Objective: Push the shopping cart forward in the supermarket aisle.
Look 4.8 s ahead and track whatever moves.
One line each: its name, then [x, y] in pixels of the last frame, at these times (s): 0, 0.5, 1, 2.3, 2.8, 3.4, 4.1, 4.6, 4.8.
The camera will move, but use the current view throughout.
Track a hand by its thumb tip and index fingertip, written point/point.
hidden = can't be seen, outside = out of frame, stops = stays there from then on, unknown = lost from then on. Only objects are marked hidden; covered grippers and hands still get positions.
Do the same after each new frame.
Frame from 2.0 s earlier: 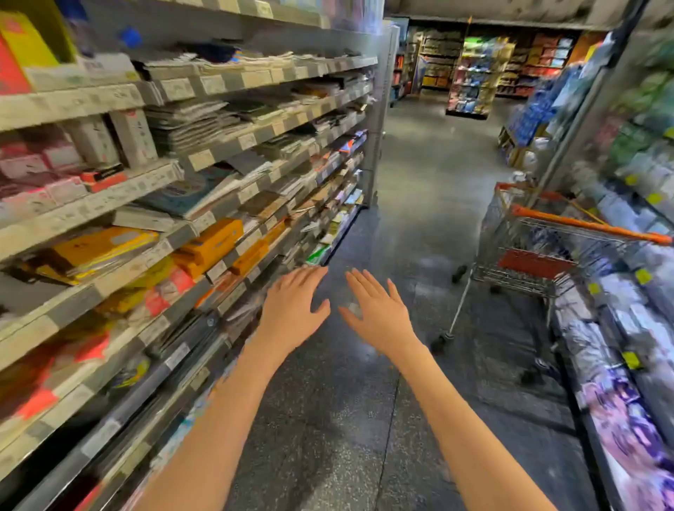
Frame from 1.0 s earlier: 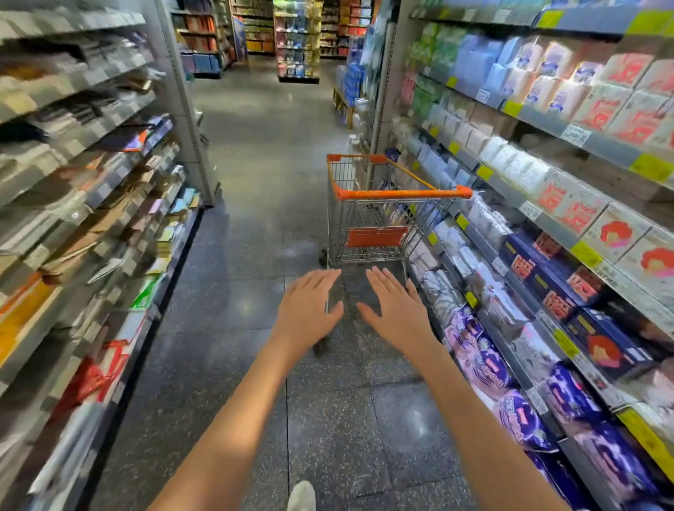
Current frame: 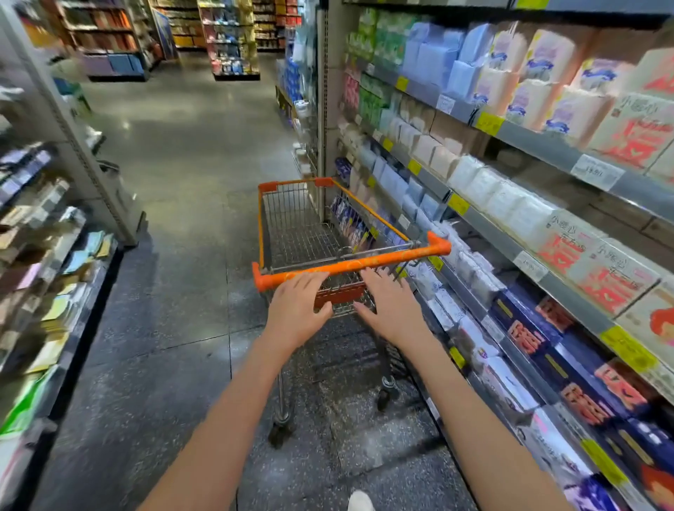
orange-trimmed wire shopping cart: [329, 242] [314, 247] [316, 250] [274, 290] [235, 326] [165, 415] outside outside outside
left hand: [330, 298]/[325, 266] [345, 266]/[342, 247] [340, 267]/[334, 258] [239, 385]/[240, 365] [156, 509]/[163, 476] outside unknown
right hand: [354, 298]/[364, 264] [364, 267]/[367, 246] [361, 267]/[363, 263] [270, 387]/[289, 370] [203, 505]/[227, 460] outside outside unknown

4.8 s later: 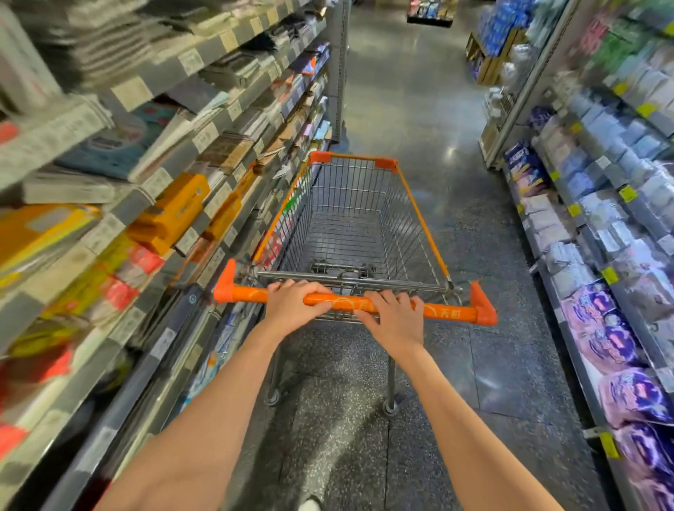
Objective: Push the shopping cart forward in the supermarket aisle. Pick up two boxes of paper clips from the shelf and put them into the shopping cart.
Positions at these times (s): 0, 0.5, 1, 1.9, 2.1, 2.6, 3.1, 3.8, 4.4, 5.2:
orange-trimmed wire shopping cart: [349, 234] [313, 286] [270, 340] [201, 379] [197, 383] [183, 388] [183, 364] [183, 364] [183, 364] hidden
left hand: [334, 298]/[332, 291] [281, 364]/[280, 360] [222, 438]/[220, 436] [142, 494]/[148, 473] [140, 498]/[147, 477] [120, 492]/[136, 438] outside/[7, 363] outside unknown
right hand: [355, 307]/[367, 294] [310, 380]/[325, 364] [257, 455]/[281, 430] outside/[207, 473] outside/[210, 469] [143, 495]/[175, 444] [35, 430]/[66, 377] outside unknown

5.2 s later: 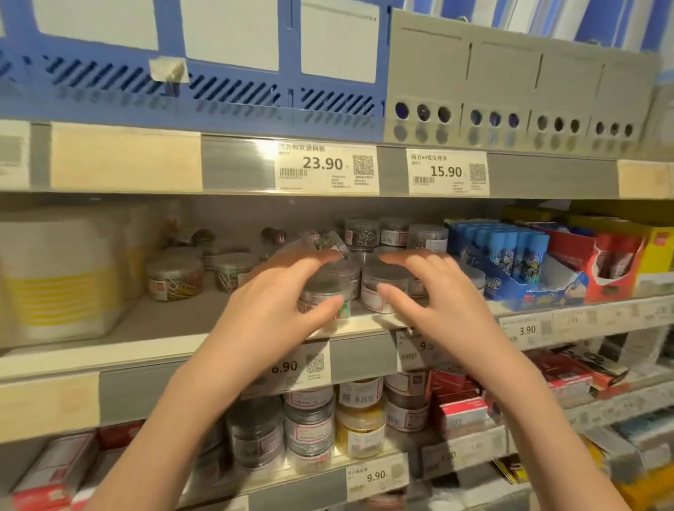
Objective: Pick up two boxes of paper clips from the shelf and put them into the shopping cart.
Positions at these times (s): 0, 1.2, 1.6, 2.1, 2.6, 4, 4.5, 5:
clear tub of coloured paper clips: [327, 293] [343, 291] [329, 294] [330, 304] [336, 304] [330, 308] stops
clear tub of silver paper clips: [383, 287] [392, 286] [380, 260] [330, 264] [334, 265] [326, 265] stops
clear tub of silver paper clips: [419, 282] [419, 282] [419, 282] [417, 280] [415, 277] [395, 296] stops
clear tub of silver paper clips: [470, 280] [470, 280] [470, 280] [470, 280] [470, 280] [470, 280] [462, 285] [445, 259]
left hand: [347, 295]/[338, 252] [377, 294]/[354, 244] [358, 300]/[335, 233] [347, 299]/[330, 225] [359, 287]/[335, 238] [355, 276]/[321, 241] [354, 281]/[317, 245] [360, 283]/[319, 246]
right hand: [379, 285]/[381, 257] [379, 301]/[369, 259] [376, 270]/[367, 225] [323, 276]/[320, 238] [384, 273]/[380, 238] [431, 289]/[422, 261] [440, 291]/[435, 270] [423, 257]/[421, 241]

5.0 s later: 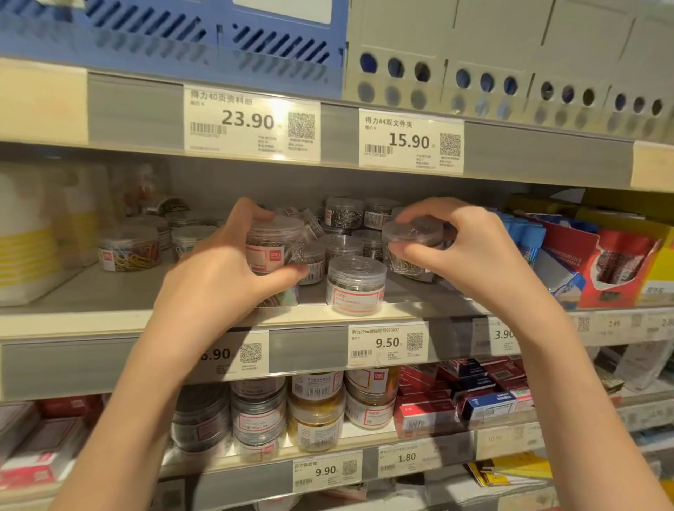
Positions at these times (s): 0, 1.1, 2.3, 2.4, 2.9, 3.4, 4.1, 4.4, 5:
clear tub of coloured paper clips: [277, 292] [270, 290] [282, 270] [278, 272] [416, 353] outside outside outside outside
clear tub of silver paper clips: [275, 243] [280, 245] [286, 240] [285, 234] [439, 323] outside outside outside outside
clear tub of silver paper clips: [356, 284] [355, 292] [335, 260] [342, 259] [519, 349] outside outside outside outside
clear tub of silver paper clips: [413, 248] [354, 244] [337, 252] [346, 262] [588, 400] outside outside outside outside
left hand: [313, 267]/[273, 224] [306, 273]/[304, 199] [294, 285]/[326, 222] [287, 285]/[326, 221] [420, 367]/[499, 325] outside outside outside outside
right hand: [389, 244]/[390, 225] [329, 284]/[315, 240] [330, 280]/[326, 217] [339, 284]/[333, 221] [522, 388]/[537, 318] outside outside outside outside

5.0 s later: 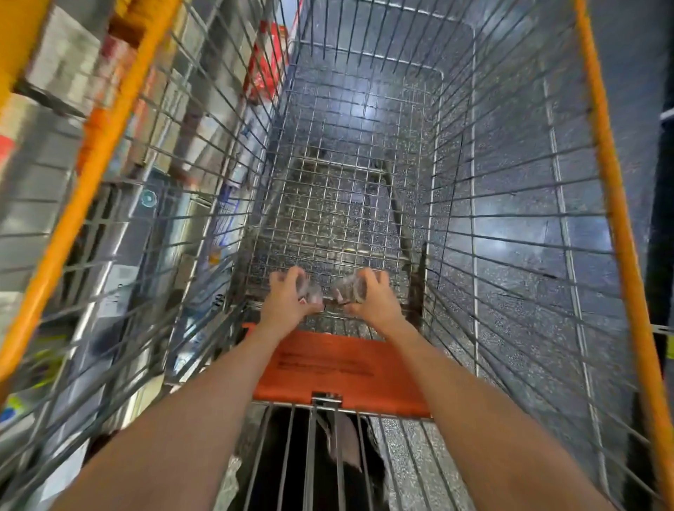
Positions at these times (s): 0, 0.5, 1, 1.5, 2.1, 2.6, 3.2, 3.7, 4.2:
clear tub of silver paper clips: [344, 291] [334, 300] hidden hidden hidden hidden hidden hidden hidden
left hand: [321, 305]/[305, 278] [300, 303]/[297, 268] [244, 300]/[240, 239] unknown
right hand: [345, 308]/[355, 276] [346, 304]/[350, 266] [288, 299]/[285, 240] unknown

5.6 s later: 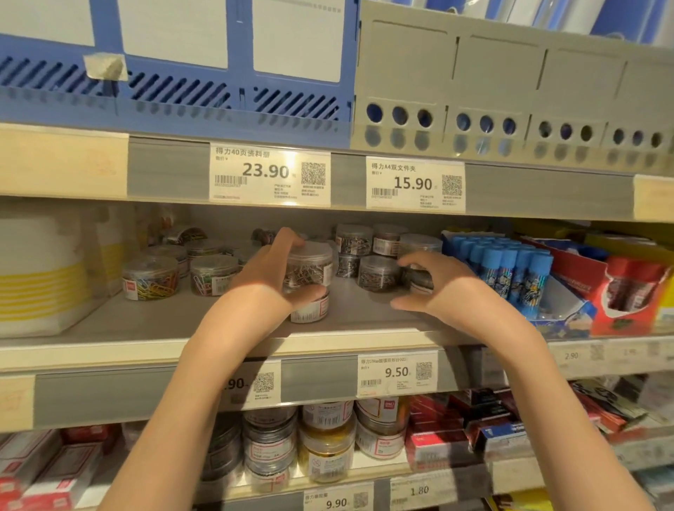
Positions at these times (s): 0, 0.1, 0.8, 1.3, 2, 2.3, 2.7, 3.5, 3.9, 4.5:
clear tub of paper clips with white label: [310, 305] [310, 306] [312, 309] [312, 309] [310, 309] [311, 310] [308, 308] [309, 309] [324, 289] [604, 419]
clear tub of silver paper clips: [311, 266] [309, 267] [309, 268] [310, 270] [307, 270] [305, 270] [311, 267] [317, 271] [324, 261] [591, 394]
clear tub with red-bordered label: [421, 280] [424, 284] [365, 302] [365, 302] [365, 302] [365, 302] [363, 306] [363, 308] [366, 294] outside
clear tub with barcode label: [419, 248] [419, 248] [400, 252] [397, 254] [373, 261] [374, 266] [369, 267] [365, 271] [379, 262] outside
left hand: [324, 279]/[308, 240] [324, 282]/[309, 243] [327, 287]/[311, 242] [331, 288]/[319, 237] [326, 285]/[313, 239] [326, 287]/[313, 239] [330, 300]/[321, 245] [324, 316]/[331, 270] [339, 295]/[339, 248] [628, 445]/[642, 367]
right hand: [387, 297]/[390, 258] [397, 300]/[399, 259] [393, 272]/[385, 250] [388, 267]/[382, 238] [358, 276]/[350, 241] [357, 284]/[351, 237] [357, 301]/[344, 258] [355, 311]/[344, 264] [360, 302]/[360, 248] outside

